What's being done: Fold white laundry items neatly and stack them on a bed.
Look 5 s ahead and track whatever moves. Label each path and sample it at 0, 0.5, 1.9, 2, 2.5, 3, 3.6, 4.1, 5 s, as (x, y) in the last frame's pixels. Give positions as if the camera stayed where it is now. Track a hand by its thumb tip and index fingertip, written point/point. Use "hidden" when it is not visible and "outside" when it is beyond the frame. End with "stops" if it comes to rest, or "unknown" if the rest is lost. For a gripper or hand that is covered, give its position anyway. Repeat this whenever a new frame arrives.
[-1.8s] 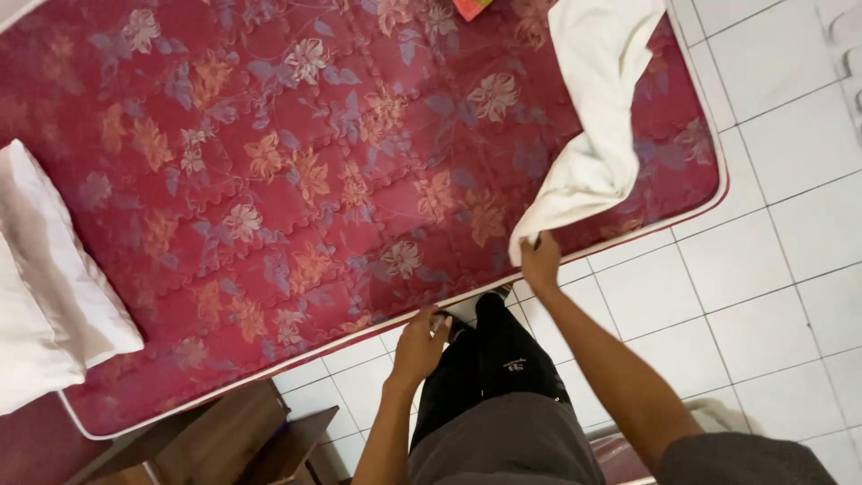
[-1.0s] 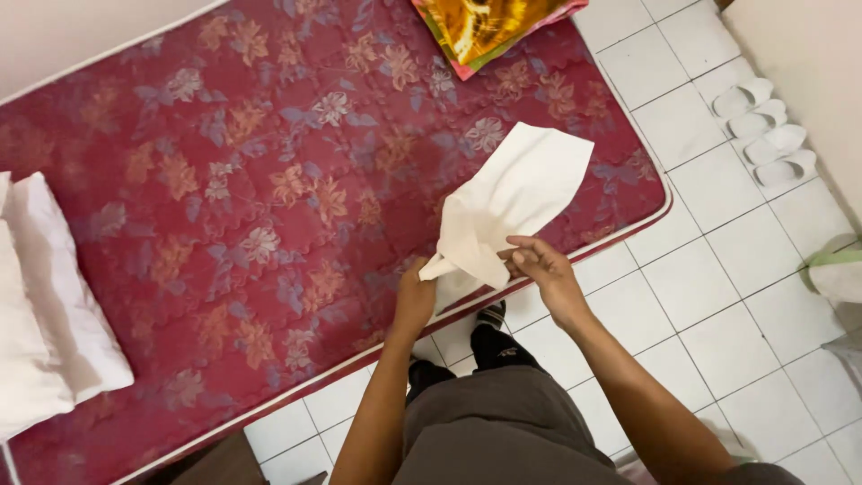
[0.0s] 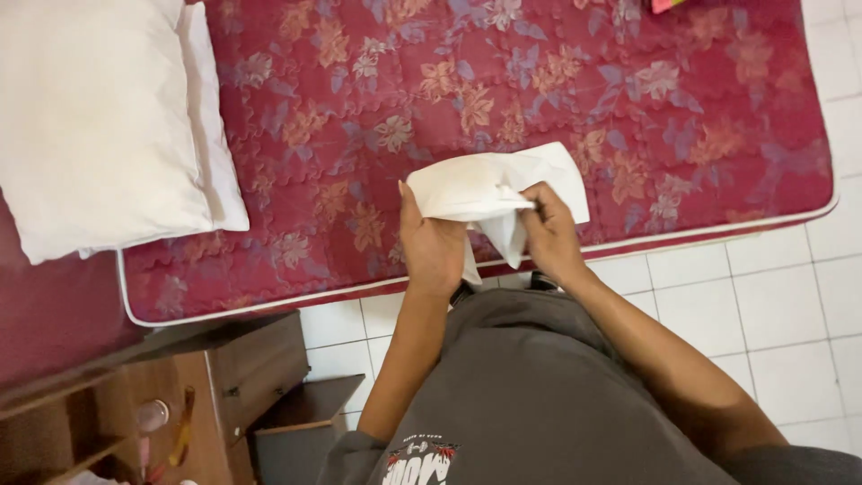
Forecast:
white pillowcase: (496, 195) (482, 214) (561, 218) (556, 221) (508, 137) (498, 85) (516, 143) (534, 151) (502, 154)
left hand: (401, 188)/(441, 170) (354, 232)/(341, 220) (293, 245)/(294, 272) (272, 266)/(276, 282) (334, 109)/(342, 119) (372, 33)/(373, 34) (446, 195)/(442, 193) (491, 180)/(490, 185) (396, 200)/(404, 193)
right hand: (518, 212)/(515, 207) (568, 215)/(576, 191) outside outside (684, 48)/(690, 47) outside (594, 185)/(599, 183) (587, 206)/(590, 208) (659, 189)/(648, 194)

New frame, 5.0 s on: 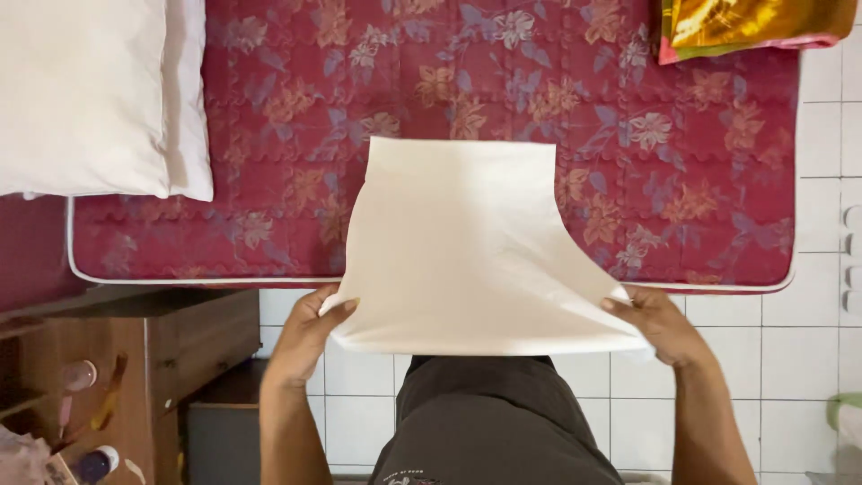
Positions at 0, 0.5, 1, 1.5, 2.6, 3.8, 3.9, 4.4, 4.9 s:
white pillowcase: (465, 253) (493, 186) (462, 16) (482, 153) (464, 221) (472, 236) (471, 234) (470, 230) (464, 219)
left hand: (352, 304)/(361, 291) (304, 95)/(312, 103) outside (374, 234)/(371, 241) (373, 267)/(377, 257) (400, 220)/(399, 229) (399, 217)/(399, 226) (401, 214)/(398, 220) (458, 231)/(450, 212)
right hand: (606, 304)/(596, 300) (664, 113)/(647, 110) outside (610, 204)/(611, 211) (567, 259)/(560, 245) (558, 219)/(558, 222) (563, 217)/(561, 218) (559, 212)/(565, 207) (495, 227)/(504, 207)

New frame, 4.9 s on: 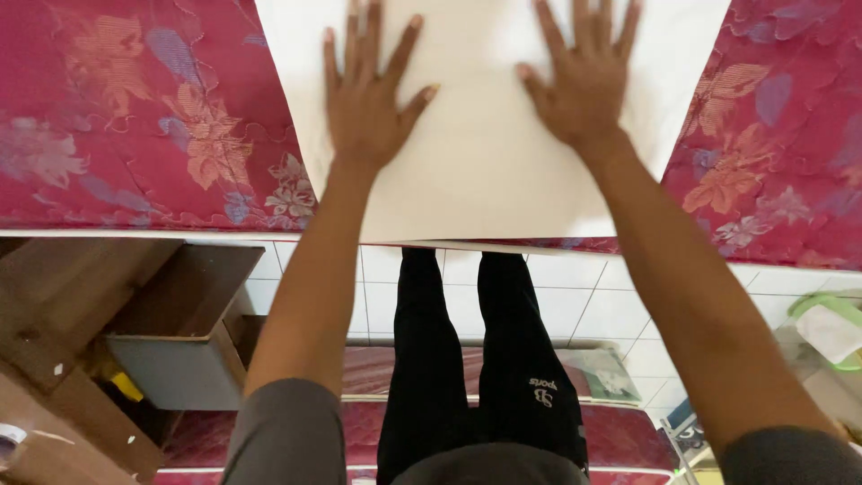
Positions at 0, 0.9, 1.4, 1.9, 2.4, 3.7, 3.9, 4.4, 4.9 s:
white pillowcase: (482, 101) (482, 101) (482, 101) (391, 68) (373, 66) (434, 10) outside outside outside
left hand: (430, 80)/(405, 18) (311, 111)/(256, 70) (288, 159)/(237, 128) (313, 175)/(284, 179) (339, 229)/(329, 223) (523, 159)/(525, 137) (466, 121)/(449, 97) outside outside/(230, 31)
right hand: (526, 63)/outside (615, 90)/(672, 37) (590, 130)/(633, 74) (321, 74)/(324, 22) (286, 18)/outside unknown

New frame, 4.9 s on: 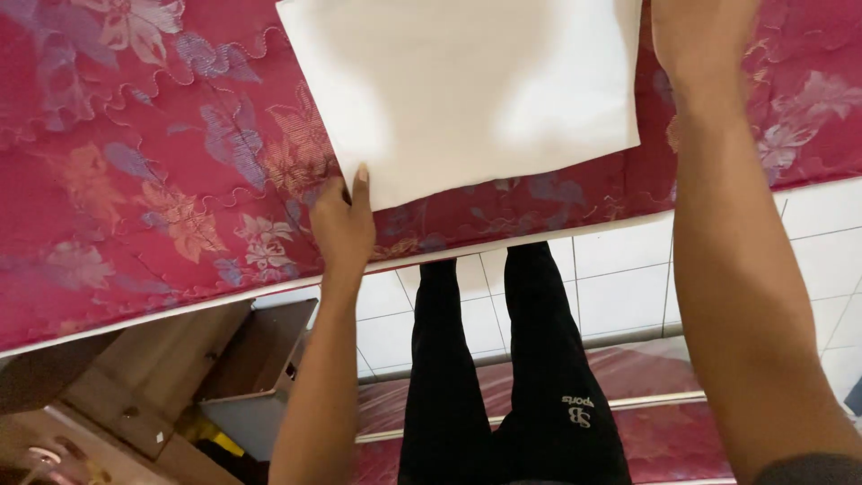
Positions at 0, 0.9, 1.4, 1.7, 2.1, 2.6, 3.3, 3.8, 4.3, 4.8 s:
white pillowcase: (471, 81) (479, 70) (469, 72) (469, 72) (469, 72) (469, 72) (487, 79) (501, 55) (483, 35) (482, 23)
left hand: (366, 165)/(356, 189) (372, 175)/(365, 183) (411, 77)/(390, 21) (432, 55)/outside (474, 124)/(448, 70) (378, 148)/(332, 119) (408, 182)/(396, 182) (542, 180)/(548, 154) (551, 152)/(555, 127) outside
right hand: outside (632, 121)/(651, 121) (511, 40)/outside unknown

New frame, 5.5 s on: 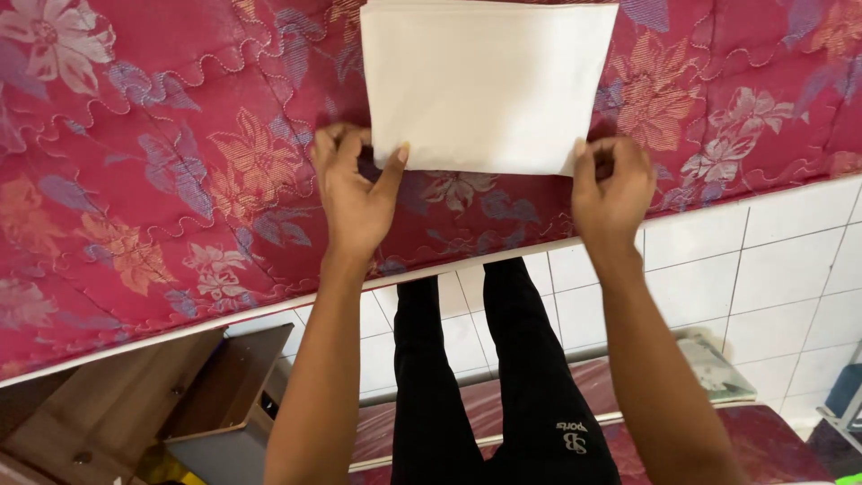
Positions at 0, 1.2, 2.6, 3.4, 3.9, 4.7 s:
white pillowcase: (482, 88) (484, 78) (512, 148) outside outside outside
left hand: (402, 148)/(380, 140) (392, 40)/(354, 9) (426, 106)/(409, 99) outside outside outside
right hand: (583, 138)/(591, 151) (591, 43)/(640, 13) (578, 158)/(589, 126) outside outside outside

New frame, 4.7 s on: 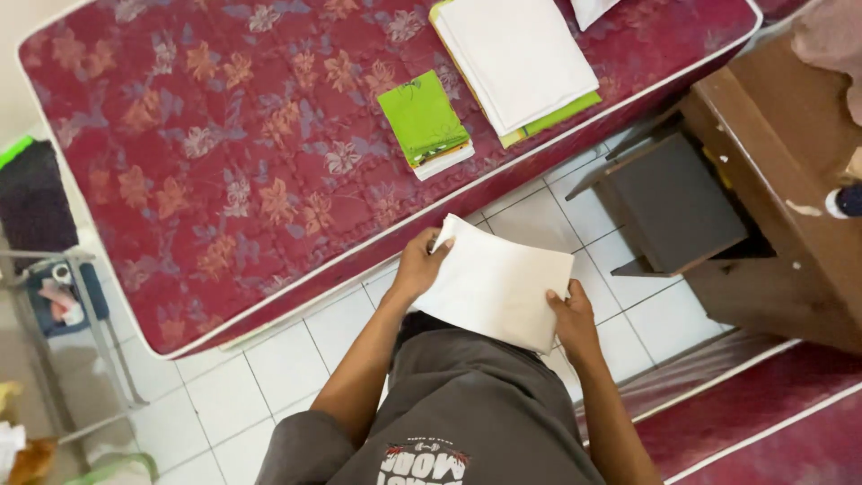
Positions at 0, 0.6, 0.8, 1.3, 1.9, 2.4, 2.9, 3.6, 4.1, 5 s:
white pillowcase: (496, 284) (429, 173) (457, 154) (488, 145) (484, 154) (462, 135) (462, 135) (462, 135) (462, 135) hidden
left hand: (450, 241)/(448, 238) (391, 145)/(387, 140) (438, 119)/(435, 111) (481, 114)/(479, 105) (479, 129)/(469, 112) (475, 143)/(476, 115) (471, 141)/(472, 114) (501, 261)/(492, 245) (619, 277)/(615, 257) (675, 388)/(681, 372)
right hand: (550, 290)/(549, 282) (469, 213)/(468, 202) (477, 205)/(477, 197) (494, 198)/(493, 193) (494, 213)/(498, 213) (443, 201)/(482, 157) (439, 198)/(477, 157) (568, 273)/(581, 260) (670, 360)/(687, 353) outside

